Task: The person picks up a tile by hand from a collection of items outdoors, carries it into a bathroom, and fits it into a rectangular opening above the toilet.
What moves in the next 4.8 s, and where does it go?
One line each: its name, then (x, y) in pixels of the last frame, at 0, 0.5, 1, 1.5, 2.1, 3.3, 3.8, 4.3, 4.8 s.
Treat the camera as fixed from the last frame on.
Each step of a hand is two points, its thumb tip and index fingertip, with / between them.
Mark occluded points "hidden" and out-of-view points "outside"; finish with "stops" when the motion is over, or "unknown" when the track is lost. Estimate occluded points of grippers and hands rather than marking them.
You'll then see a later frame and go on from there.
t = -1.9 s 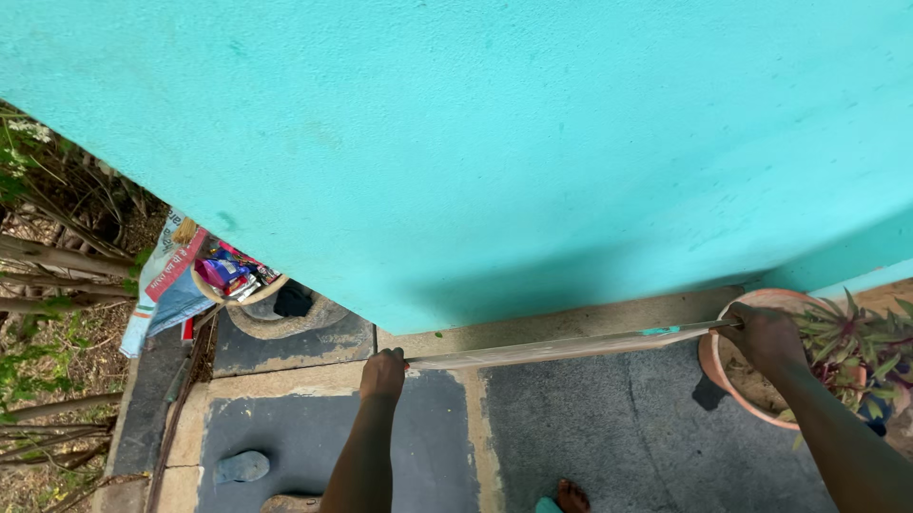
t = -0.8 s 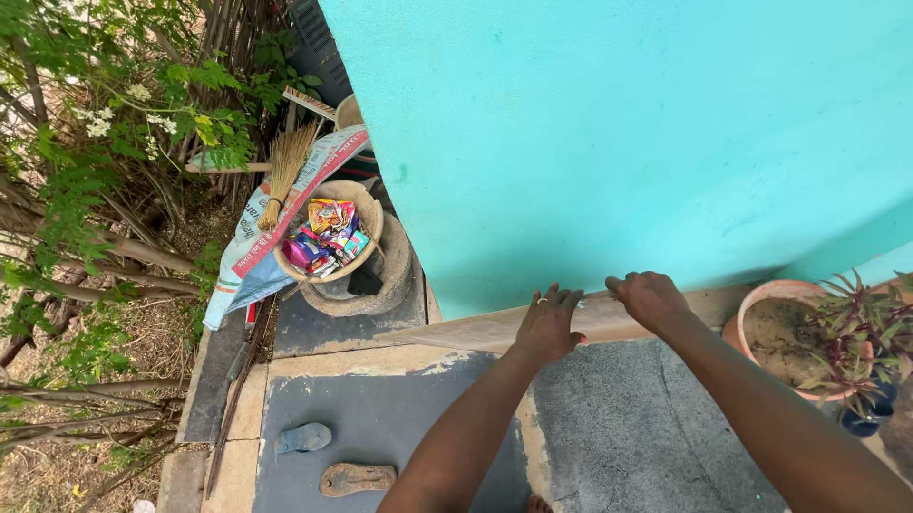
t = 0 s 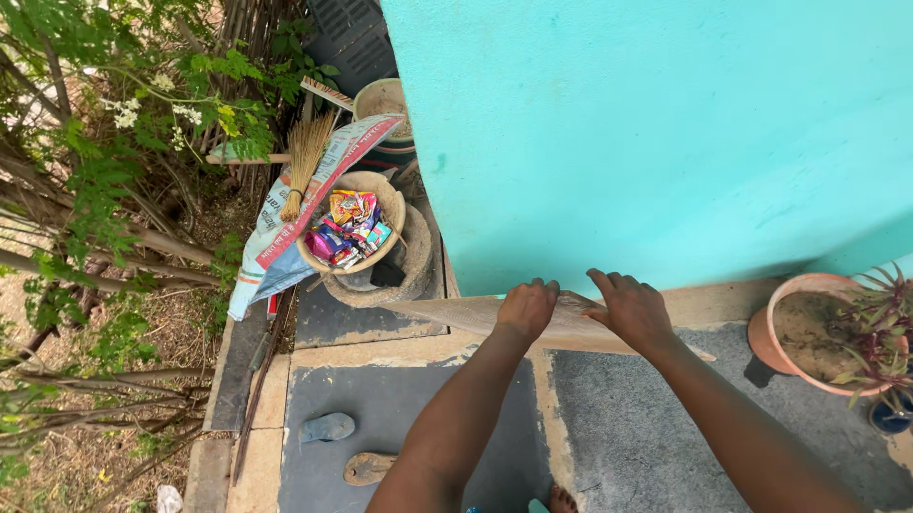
large marble-patterned tile: (549, 319) (504, 328) (469, 334) (446, 334) (432, 338) (422, 344) (421, 353) (397, 363) (338, 335)
left hand: (546, 296)/(547, 292) (451, 317)/(453, 313) (360, 333)/(363, 327) (314, 340)/(319, 339) (319, 345)/(320, 341) (342, 344)/(347, 342) (338, 347)/(343, 345) (325, 340)/(328, 339) (411, 399)/(425, 375)
right hand: (590, 317)/(595, 275) (558, 330)/(562, 324) (471, 334)/(477, 331) (421, 336)/(424, 334) (407, 344)/(401, 338) (551, 361)/(545, 354) (548, 387)/(540, 376) (523, 429)/(517, 418) (443, 397)/(440, 398)

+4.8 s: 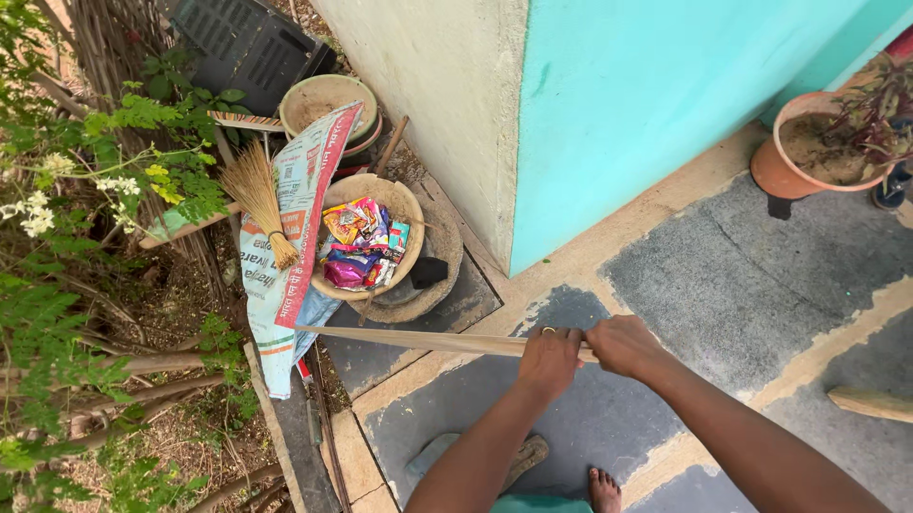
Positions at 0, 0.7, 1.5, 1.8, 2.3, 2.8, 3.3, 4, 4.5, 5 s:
large marble-patterned tile: (456, 342) (434, 351) (422, 344) (404, 348) (419, 346) (409, 344) (413, 357) (426, 374) (430, 365) (406, 394)
left hand: (578, 364)/(579, 332) (501, 348)/(500, 340) (417, 336)/(405, 351) (356, 344)/(347, 360) (377, 361)/(360, 366) (379, 375)/(357, 379) (380, 404)/(360, 405) (442, 424)/(420, 415) (463, 385)/(442, 365) (437, 435)/(418, 404)
right hand: (607, 346)/(601, 348) (569, 354)/(551, 319) (502, 324)/(497, 313) (537, 326)/(520, 302) (536, 312)/(525, 311) (476, 294)/(478, 265) (462, 312)/(464, 292) (472, 307)/(459, 274) (457, 385)/(472, 319) (435, 387)/(430, 365)

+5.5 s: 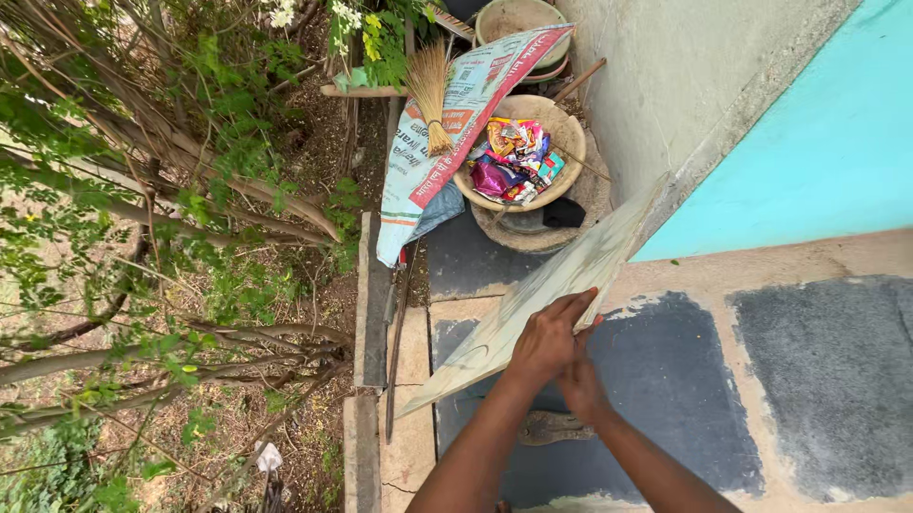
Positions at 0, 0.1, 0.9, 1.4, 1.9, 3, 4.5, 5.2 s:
large marble-patterned tile: (549, 292) (560, 294) (572, 304) (563, 323) (601, 329) (639, 255) (626, 221) (630, 240)
left hand: (598, 325)/(594, 286) (610, 319)/(610, 283) (497, 403)/(485, 365) (478, 429)/(475, 413) (544, 449)/(538, 436) (609, 354)/(592, 345) (586, 345)/(583, 309) (627, 374)/(624, 327)
right hand: (555, 357)/(556, 328) (536, 381)/(543, 343) (547, 354)/(550, 337) (530, 395)/(540, 380) (625, 381)/(641, 356) (655, 262)/(708, 214) (597, 289)/(643, 251) (629, 302)/(651, 255)

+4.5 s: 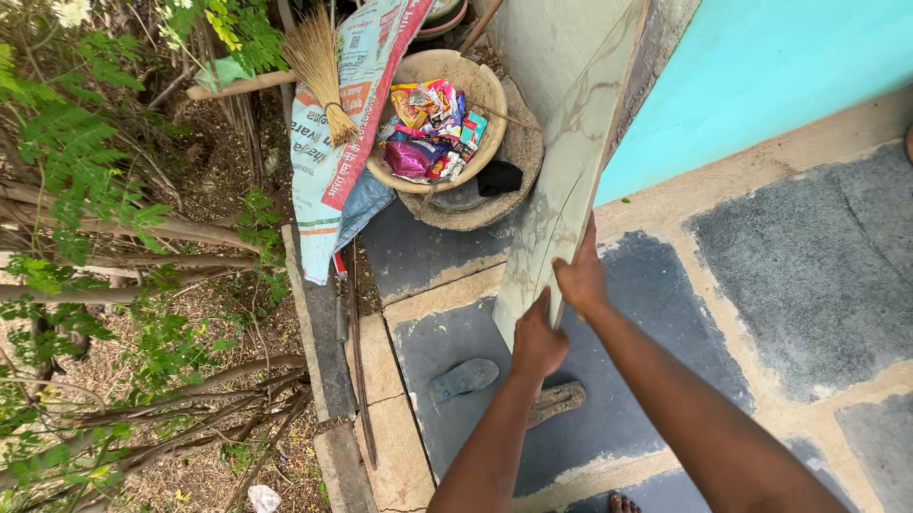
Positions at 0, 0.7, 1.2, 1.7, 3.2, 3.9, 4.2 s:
large marble-patterned tile: (568, 178) (577, 199) (604, 199) (616, 197) (613, 210) stops
left hand: (555, 331)/(543, 289) (607, 353)/(592, 301) (667, 337)/(640, 290) (689, 337)/(658, 292) (619, 317)/(595, 280) (646, 273)/(626, 238) (622, 272)/(607, 238)
right hand: (554, 263)/(593, 209) (591, 269)/(604, 210) (633, 251)/(633, 188) (648, 255)/(649, 199) (656, 291)/(670, 278) (642, 301)/(655, 285) (651, 302)/(668, 284)

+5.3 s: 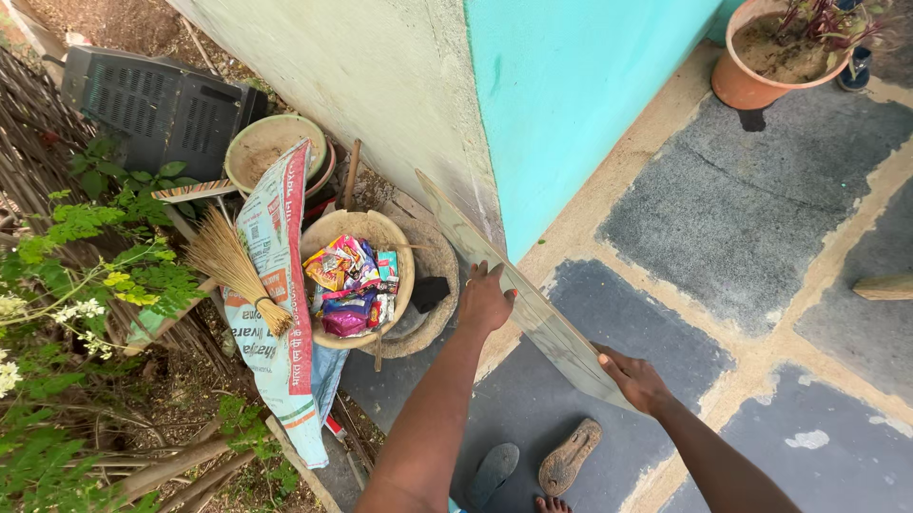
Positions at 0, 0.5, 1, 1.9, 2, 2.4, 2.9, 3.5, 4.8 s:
large marble-patterned tile: (525, 302) (526, 306) (528, 306) (526, 307) (529, 309) (531, 324) (487, 266) (433, 224) (419, 171)
left hand: (513, 294)/(498, 263) (496, 282)/(506, 257) (477, 287)/(500, 250) (436, 174)/(431, 173) (441, 186)/(427, 183) (444, 190)/(445, 195) (389, 155)/(388, 158) (334, 139)/(318, 133) (367, 103)/(369, 110)
right hand: (599, 361)/(594, 345) (641, 395)/(634, 394) (656, 403)/(636, 396) (701, 437)/(688, 436) (703, 441)/(685, 442) (690, 456)/(677, 458) (649, 379)/(633, 385) (582, 301)/(573, 300) (555, 200)/(568, 203)

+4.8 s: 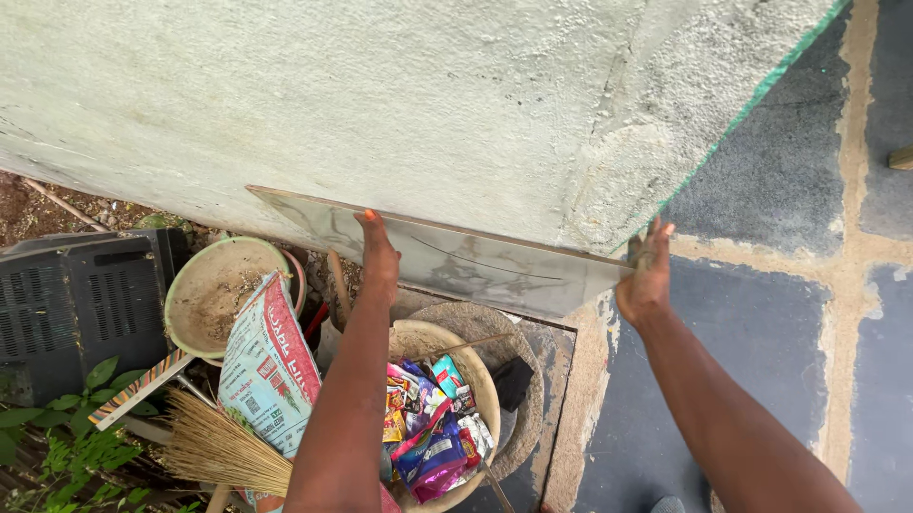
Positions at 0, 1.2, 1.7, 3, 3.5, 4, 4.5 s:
large marble-patterned tile: (456, 261) (434, 258) (434, 258) (434, 258) hidden hidden hidden
left hand: (368, 213)/(355, 213) (521, 297)/(473, 253) (729, 335)/(683, 274) outside outside outside outside
right hand: (672, 232)/(657, 221) (606, 292)/(628, 251) (772, 352)/(775, 300) outside outside outside outside

